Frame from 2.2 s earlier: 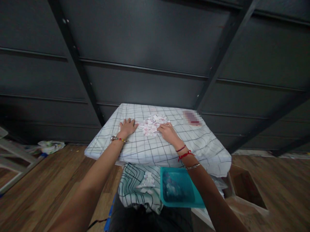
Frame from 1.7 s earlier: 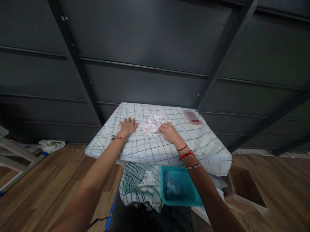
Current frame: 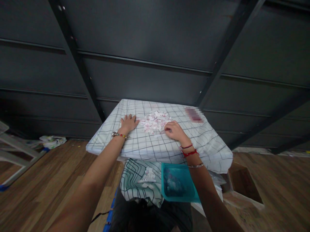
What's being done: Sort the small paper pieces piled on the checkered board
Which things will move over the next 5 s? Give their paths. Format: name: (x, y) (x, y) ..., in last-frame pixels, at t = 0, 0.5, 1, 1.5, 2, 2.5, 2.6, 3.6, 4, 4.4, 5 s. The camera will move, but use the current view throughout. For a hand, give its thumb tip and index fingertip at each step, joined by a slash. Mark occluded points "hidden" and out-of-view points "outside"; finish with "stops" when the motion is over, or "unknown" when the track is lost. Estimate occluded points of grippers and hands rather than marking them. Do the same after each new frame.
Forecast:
small pink-marked paper piece: (165, 130) (167, 131) (174, 142) (180, 150) hidden hidden hidden hidden hidden hidden hidden
right hand: (167, 131)/(165, 132) (171, 133)/(169, 134) (178, 141)/(174, 144) (183, 149)/(183, 153) (171, 130)/(167, 130) (164, 133)/(162, 134) (162, 133)/(161, 134) (162, 132)/(160, 133) (162, 130)/(161, 132) (161, 131)/(159, 132) (160, 131)/(157, 132)

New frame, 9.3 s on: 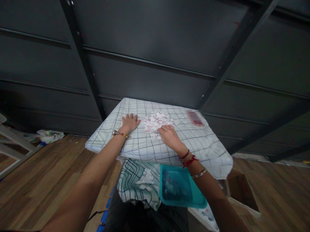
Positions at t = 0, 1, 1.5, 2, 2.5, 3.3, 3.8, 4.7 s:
right hand: (161, 133)/(159, 133) (163, 130)/(161, 131) (161, 134)/(160, 134) (162, 134)/(159, 135) (164, 133)/(161, 133) (165, 132)/(163, 132) (169, 133)/(167, 133) (164, 133)/(161, 133)

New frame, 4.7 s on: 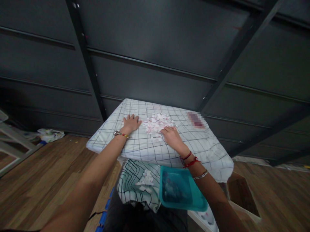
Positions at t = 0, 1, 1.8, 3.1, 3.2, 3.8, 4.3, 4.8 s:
small bunch of white paper pieces: (156, 136) (155, 140) (156, 142) (150, 154) (150, 156) (147, 171) (147, 176) hidden
right hand: (165, 134)/(161, 134) (158, 138)/(156, 139) (161, 141)/(158, 140) (156, 154)/(152, 155) (155, 155)/(152, 155) (151, 165)/(148, 166) (163, 151)/(159, 150) (167, 132)/(164, 131)

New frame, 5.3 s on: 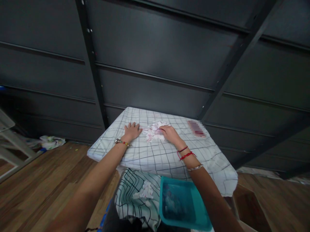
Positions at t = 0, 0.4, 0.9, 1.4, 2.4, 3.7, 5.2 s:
right hand: (162, 130)/(159, 129) (170, 132)/(167, 133) (173, 136)/(168, 137) (173, 136)/(169, 137) unknown

